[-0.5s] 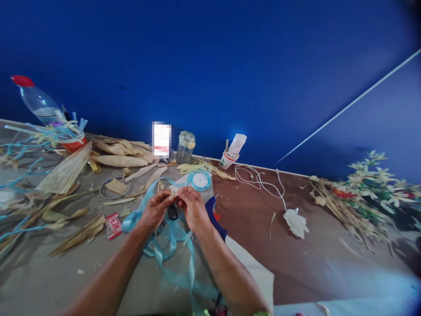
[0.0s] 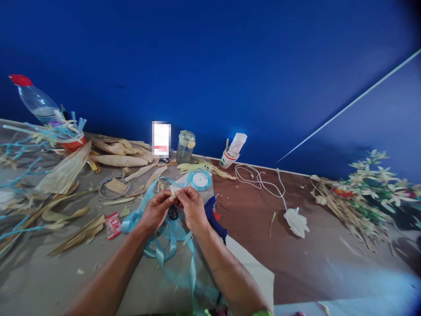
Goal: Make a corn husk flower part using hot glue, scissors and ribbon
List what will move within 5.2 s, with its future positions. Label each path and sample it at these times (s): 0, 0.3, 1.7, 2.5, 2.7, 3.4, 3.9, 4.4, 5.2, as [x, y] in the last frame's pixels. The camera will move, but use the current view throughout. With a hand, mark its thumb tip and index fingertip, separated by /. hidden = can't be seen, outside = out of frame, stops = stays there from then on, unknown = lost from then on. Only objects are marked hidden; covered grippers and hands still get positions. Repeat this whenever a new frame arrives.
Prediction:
left hand: [176, 198]/[175, 198] [175, 198]/[174, 197] [174, 195]/[174, 192] [175, 195]/[174, 192] [176, 196]/[175, 193] [175, 195]/[176, 189] [175, 195]/[172, 194] [169, 192]/[170, 192] [169, 191]/[167, 191]
right hand: [177, 191]/[179, 196] [179, 189]/[179, 195] [176, 193]/[178, 194] [179, 193]/[180, 194] [180, 193]/[181, 194] [181, 192]/[182, 194] [178, 193]/[176, 196] [183, 188]/[178, 192] [186, 188]/[179, 190]

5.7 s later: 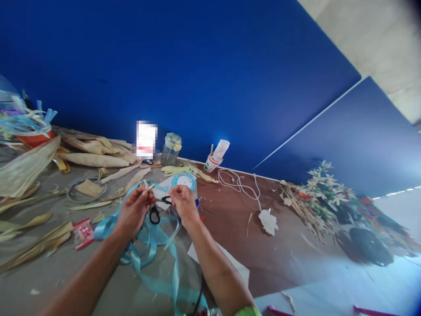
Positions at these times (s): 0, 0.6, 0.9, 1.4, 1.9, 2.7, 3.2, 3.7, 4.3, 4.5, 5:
small pale corn husk piece: [149, 188] [150, 192] [151, 189] [153, 195] [154, 197] [151, 194] [135, 188] [144, 194] [146, 195] stops
left hand: [150, 191]/[148, 192] [150, 193]/[149, 193] [152, 194]/[152, 193] [153, 193]/[155, 192] [155, 194]/[156, 194] [150, 191]/[153, 192] [138, 187]/[139, 187] [148, 196]/[149, 190] [151, 196]/[152, 193] stops
right hand: [171, 189]/[173, 190] [151, 195]/[150, 192] [150, 194]/[152, 190] [179, 180]/[179, 181] [187, 180]/[185, 183] [188, 184]/[189, 179] [169, 195]/[167, 200] [172, 181]/[171, 182] [171, 187]/[170, 187] [176, 174]/[175, 176] [186, 179]/[184, 180]

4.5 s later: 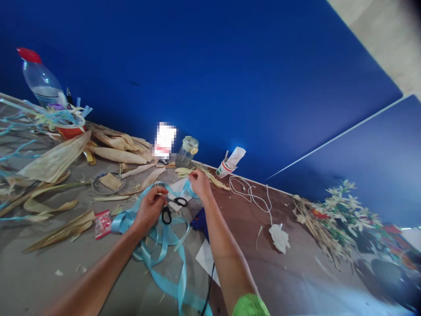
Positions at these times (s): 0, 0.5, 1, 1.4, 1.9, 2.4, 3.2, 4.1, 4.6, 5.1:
small pale corn husk piece: [162, 194] [162, 196] [161, 195] [156, 188] [148, 189] [144, 185] [167, 187] [137, 180] [143, 184] [145, 185]
left hand: [167, 196]/[167, 193] [167, 195]/[168, 194] [166, 193]/[167, 193] [155, 186]/[155, 187] [151, 187]/[151, 185] [145, 182]/[148, 183] [160, 186]/[162, 188] [144, 181]/[143, 176] [149, 186]/[146, 175] [149, 186]/[149, 180]
right hand: [190, 176]/[189, 178] [199, 182]/[197, 183] [199, 187]/[201, 183] [167, 205]/[166, 203] [172, 197]/[169, 191] [165, 198]/[164, 196] [172, 190]/[172, 193] [170, 191]/[166, 190] [158, 185]/[158, 188] [158, 186]/[155, 185]

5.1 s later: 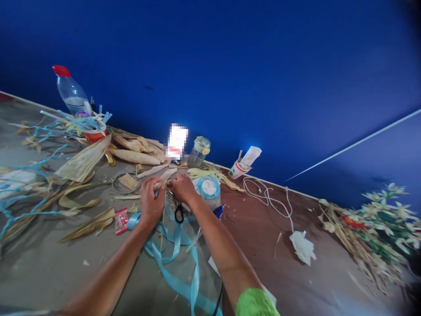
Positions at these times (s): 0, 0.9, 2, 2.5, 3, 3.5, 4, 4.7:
small pale corn husk piece: [159, 185] [164, 184] [172, 191] [178, 193] [176, 191] [177, 195] [177, 195] [172, 192]
black-handled scissors: [180, 210] [180, 210] [180, 210] [180, 210] [180, 210] [180, 210] [182, 206] [190, 197]
left hand: [162, 186]/[162, 180] [163, 187]/[164, 182] [173, 189]/[173, 190] [171, 188]/[172, 188] [180, 195]/[178, 180] [178, 194]/[179, 195] [178, 192]/[177, 195] [173, 189]/[170, 184]

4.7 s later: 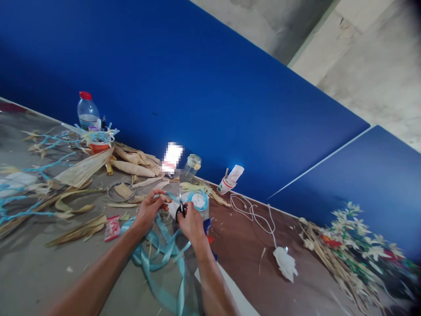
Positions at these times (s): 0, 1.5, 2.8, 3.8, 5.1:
small pale corn husk piece: [166, 199] [165, 197] [163, 199] [174, 202] [165, 200]
black-handled scissors: [181, 207] [170, 207] [169, 209] [185, 202] [172, 208]
left hand: [168, 196]/[165, 193] [167, 196]/[166, 199] [166, 195]/[163, 200] [176, 204]/[173, 206] [165, 194]/[161, 195]
right hand: [181, 213]/[183, 205] [167, 212]/[163, 212] [166, 215]/[163, 214] [178, 205]/[183, 196] [166, 213]/[168, 204]

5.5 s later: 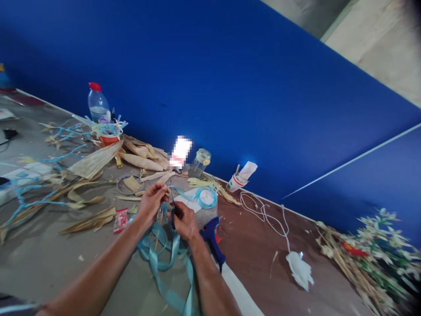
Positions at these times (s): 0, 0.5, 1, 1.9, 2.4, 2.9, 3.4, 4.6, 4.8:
small pale corn husk piece: [168, 190] [168, 191] [167, 189] [166, 190] [180, 203] [181, 205] [176, 196] [171, 196] [172, 196]
black-handled scissors: [174, 205] [175, 205] [175, 206] [176, 206] [193, 200] [192, 198] [186, 201] [174, 202] [174, 202]
left hand: [170, 186]/[166, 188] [169, 187]/[166, 188] [168, 186]/[166, 187] [167, 185]/[164, 186] [179, 196]/[176, 197] [180, 204]/[181, 206] [177, 194]/[174, 198] stops
right hand: [169, 214]/[169, 205] [170, 212]/[168, 206] [169, 214]/[168, 207] [171, 212]/[171, 206] [185, 201]/[192, 192] [185, 202]/[190, 193] [179, 204]/[183, 195] [172, 210]/[168, 205] [172, 210]/[167, 205]

